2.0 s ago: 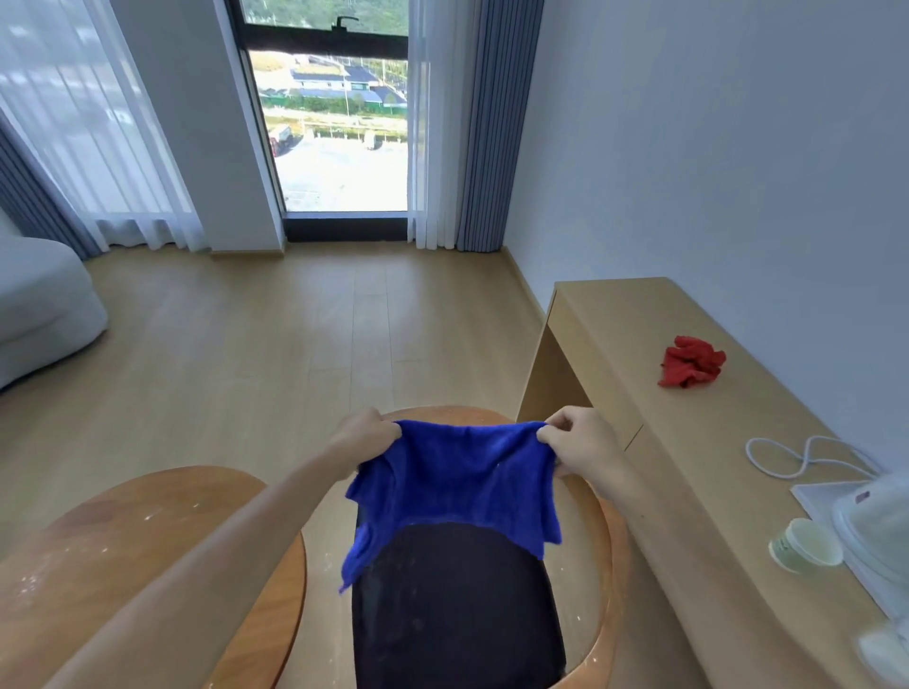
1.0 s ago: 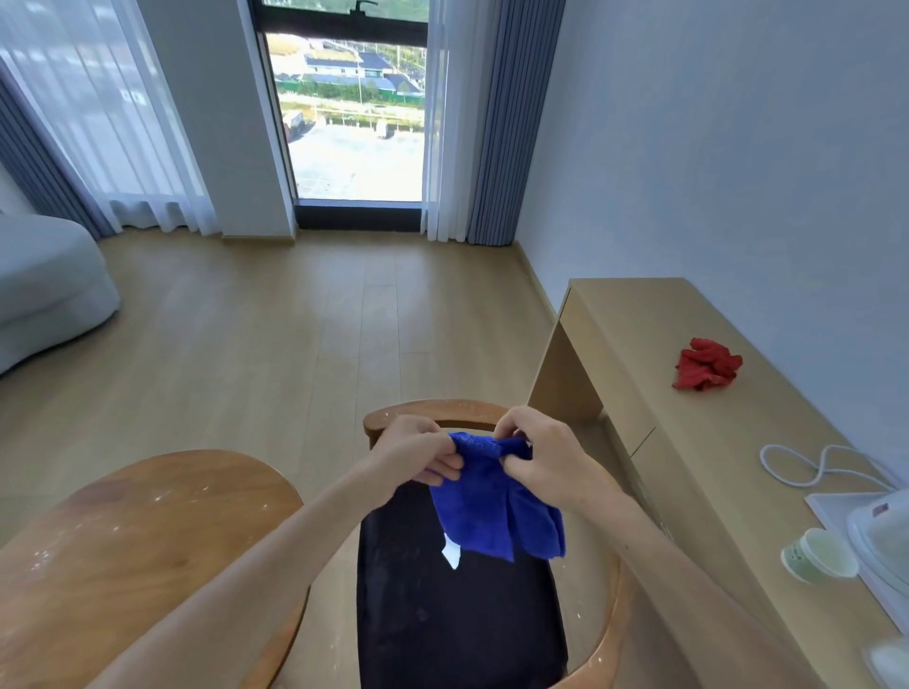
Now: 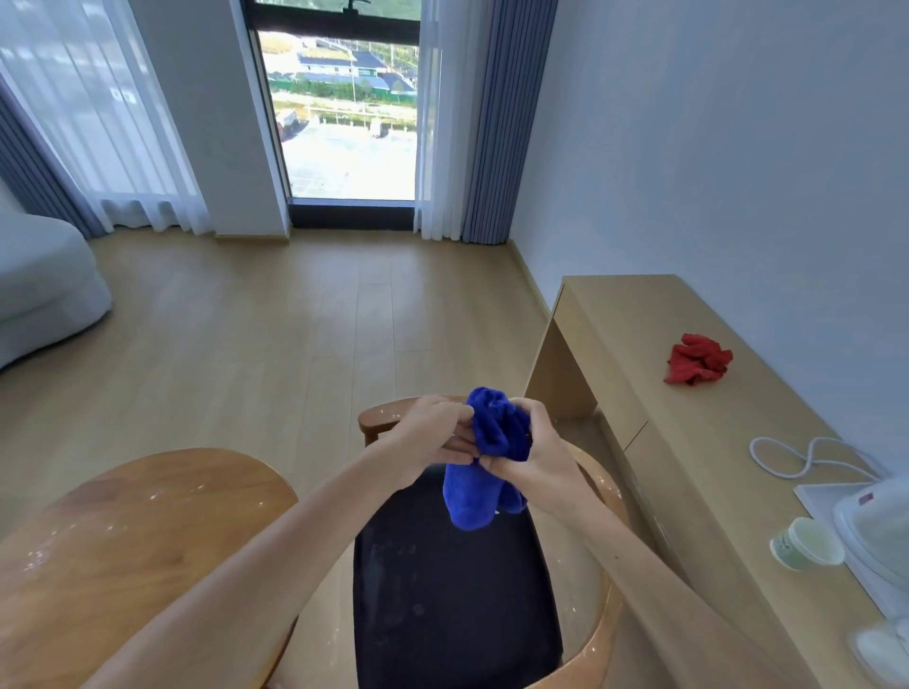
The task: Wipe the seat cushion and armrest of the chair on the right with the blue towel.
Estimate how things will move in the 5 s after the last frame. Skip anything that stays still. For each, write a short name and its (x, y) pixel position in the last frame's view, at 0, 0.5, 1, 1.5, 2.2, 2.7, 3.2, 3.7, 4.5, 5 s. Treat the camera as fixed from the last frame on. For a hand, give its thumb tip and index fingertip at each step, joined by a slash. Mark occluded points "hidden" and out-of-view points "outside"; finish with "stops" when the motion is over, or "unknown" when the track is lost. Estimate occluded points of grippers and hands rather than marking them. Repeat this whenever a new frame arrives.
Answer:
blue towel: (484, 462) (481, 498) (467, 545) (460, 546) (396, 507) (416, 553) (399, 487) (485, 493) (433, 518) (445, 525)
left hand: (470, 415)/(485, 417) (490, 476)/(486, 435) (410, 548)/(400, 544) (377, 585)/(366, 571) (345, 578)/(356, 569) (374, 547)/(370, 527) (407, 567)/(381, 522) (410, 566)/(384, 523) (410, 567)/(386, 523) (449, 540)/(459, 505)
right hand: (479, 461)/(497, 408) (474, 492)/(493, 447) (471, 531)/(464, 497) (439, 557)/(454, 530) (385, 508)/(378, 487) (417, 552)/(395, 546) (387, 486)/(392, 462) (484, 482)/(492, 463) (422, 529)/(420, 506) (489, 537)/(489, 516)

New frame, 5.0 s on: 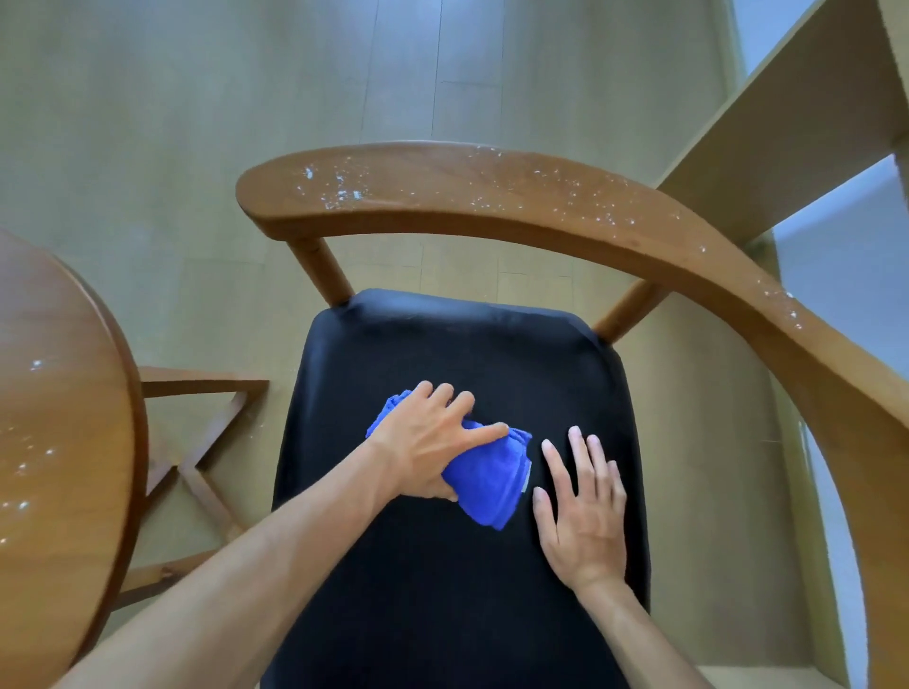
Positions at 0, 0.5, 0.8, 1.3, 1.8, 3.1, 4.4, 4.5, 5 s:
blue towel: (457, 455) (460, 474) (370, 332) (444, 456) (376, 499) (269, 153) (851, 355) (856, 366) (864, 376)
left hand: (460, 487)/(495, 419) (481, 511)/(500, 444) (396, 322)/(374, 272) (449, 484)/(460, 427) (386, 533)/(380, 472) (308, 112)/(245, 60) (371, 154)/(346, 132) (369, 157)/(345, 128) (695, 255)/(700, 177)
right hand: (544, 485)/(553, 441) (546, 488)/(554, 443) (541, 487)/(552, 441) (544, 488)/(555, 440) (543, 487)/(551, 443) (543, 409)/(540, 357) (813, 328)/(822, 304) (818, 348)/(836, 327) (846, 345)/(863, 300)

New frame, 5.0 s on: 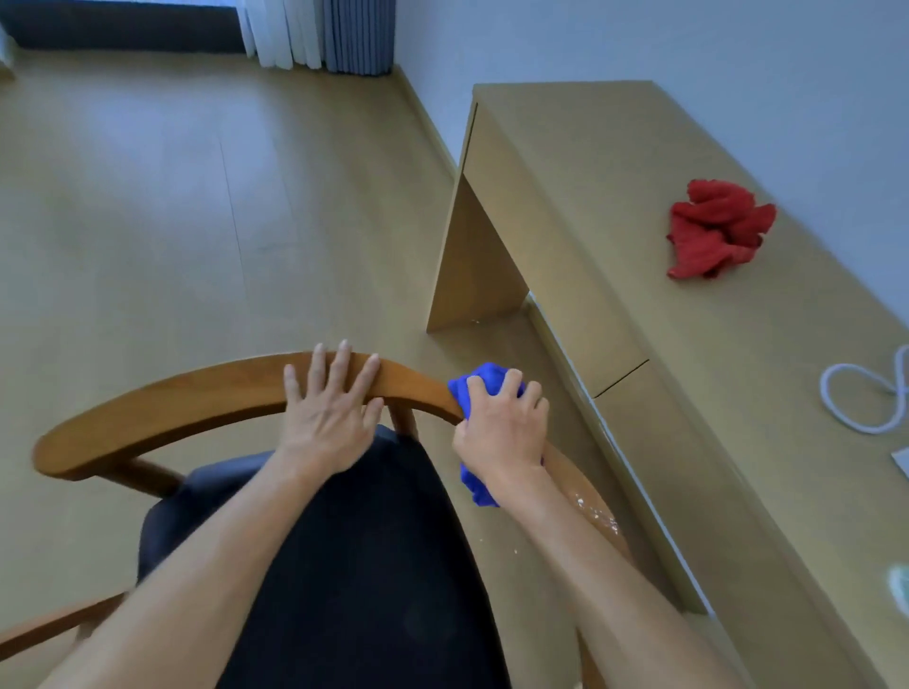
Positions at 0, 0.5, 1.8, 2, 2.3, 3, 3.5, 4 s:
blue towel: (491, 426) (510, 439) outside (598, 688) outside outside outside outside
left hand: (382, 391)/(374, 344) (439, 409)/(422, 358) (640, 607)/(645, 527) (639, 607)/(641, 529) (643, 608)/(646, 526) outside/(587, 651) outside outside
right hand: (475, 414)/(479, 384) (491, 433)/(503, 408) outside/(664, 643) (577, 663)/(659, 627) outside outside outside outside

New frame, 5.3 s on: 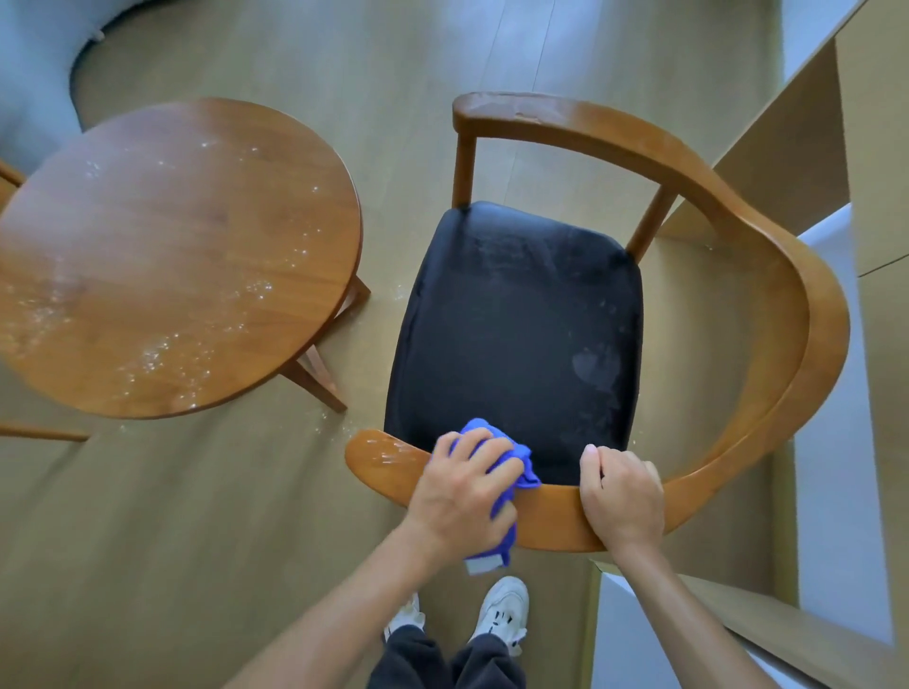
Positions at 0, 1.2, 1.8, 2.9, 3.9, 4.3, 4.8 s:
blue towel: (486, 487) (514, 495) (552, 507) (673, 388) hidden hidden hidden
left hand: (499, 497)/(508, 473) (560, 504)/(554, 484) (472, 466)/(488, 443) (803, 182)/(805, 177) unknown
right hand: (596, 449)/(595, 488) (621, 441)/(585, 445) (550, 487)/(585, 450) (801, 260)/(823, 175) unknown

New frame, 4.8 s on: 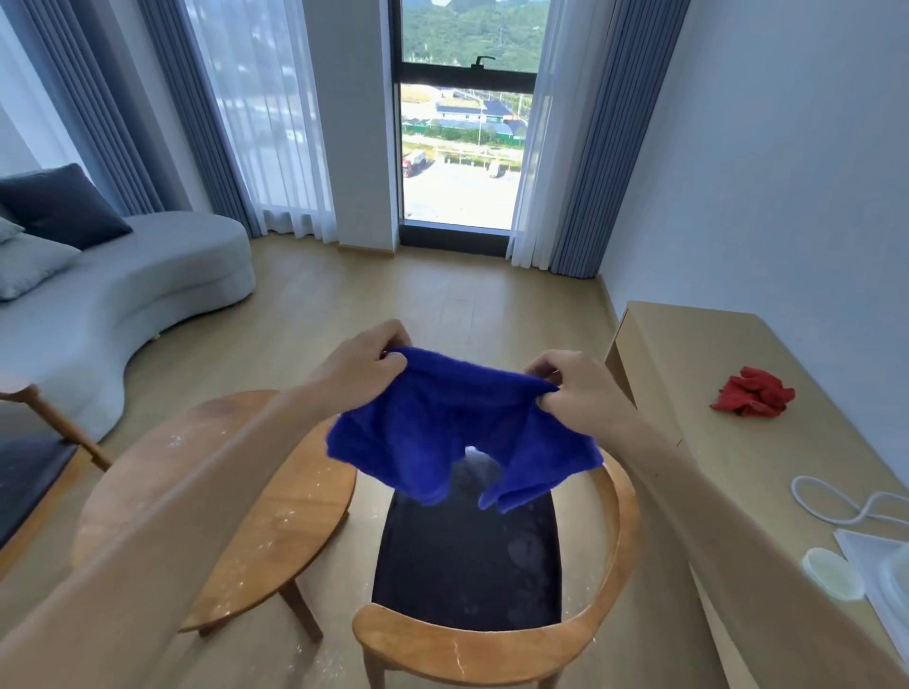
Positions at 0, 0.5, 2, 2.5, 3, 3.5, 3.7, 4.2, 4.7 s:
blue towel: (462, 419) (451, 449) (454, 471) (461, 466) (500, 482) (475, 487) (481, 509) (449, 556) (440, 565)
left hand: (394, 354)/(416, 356) (365, 385)/(390, 399) (438, 441)/(460, 386) (445, 424)/(453, 413) (480, 428)/(489, 442) (440, 490)/(445, 469) (416, 507)/(421, 500) (405, 551)/(415, 528) (400, 550)/(416, 529)
right hand: (549, 394)/(519, 379) (529, 400)/(501, 404) (499, 423)/(448, 410) (494, 415)/(486, 410) (476, 482)/(476, 406) (477, 469)/(474, 438) (487, 494)/(476, 471) (441, 567)/(452, 527) (439, 577)/(436, 545)

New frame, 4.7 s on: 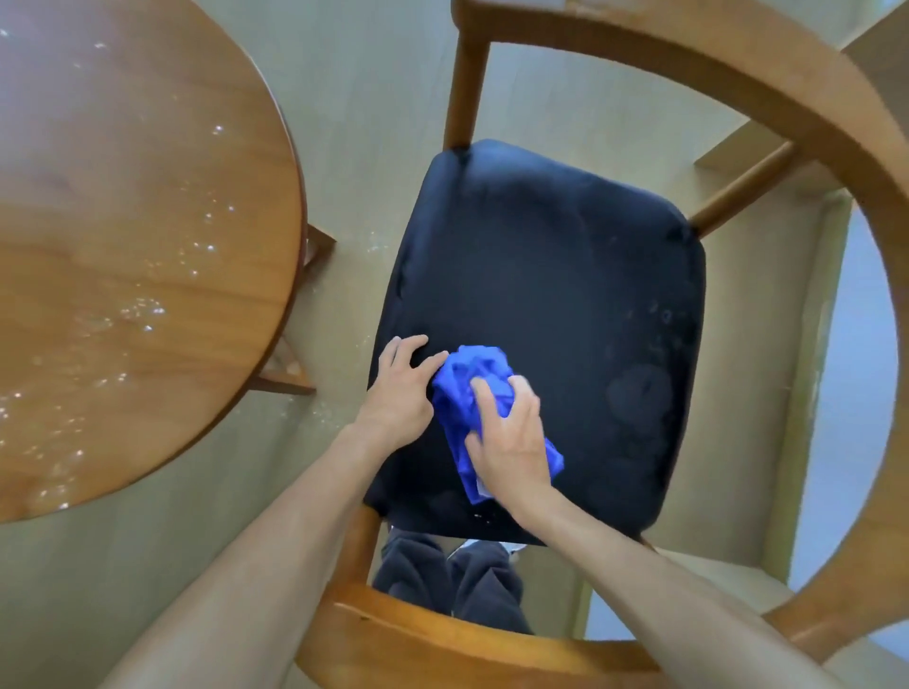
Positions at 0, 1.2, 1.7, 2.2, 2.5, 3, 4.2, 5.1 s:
blue towel: (483, 419) (477, 471) (519, 515) (674, 316) (567, 432) (653, 278) (445, 227) (466, 395)
left hand: (409, 389)/(440, 344) (407, 380)/(439, 349) (432, 389)/(438, 366) (507, 403)/(505, 311) (497, 402)/(503, 309) (485, 394)/(483, 305) (443, 472)/(460, 410) (388, 343)/(423, 316)
right hand: (480, 436)/(478, 385) (470, 501)/(429, 482) (519, 527)/(479, 529) (676, 303)/(715, 273) (543, 451)/(553, 396) (651, 251)/(697, 235) (425, 234)/(416, 189) (461, 422)/(451, 375)

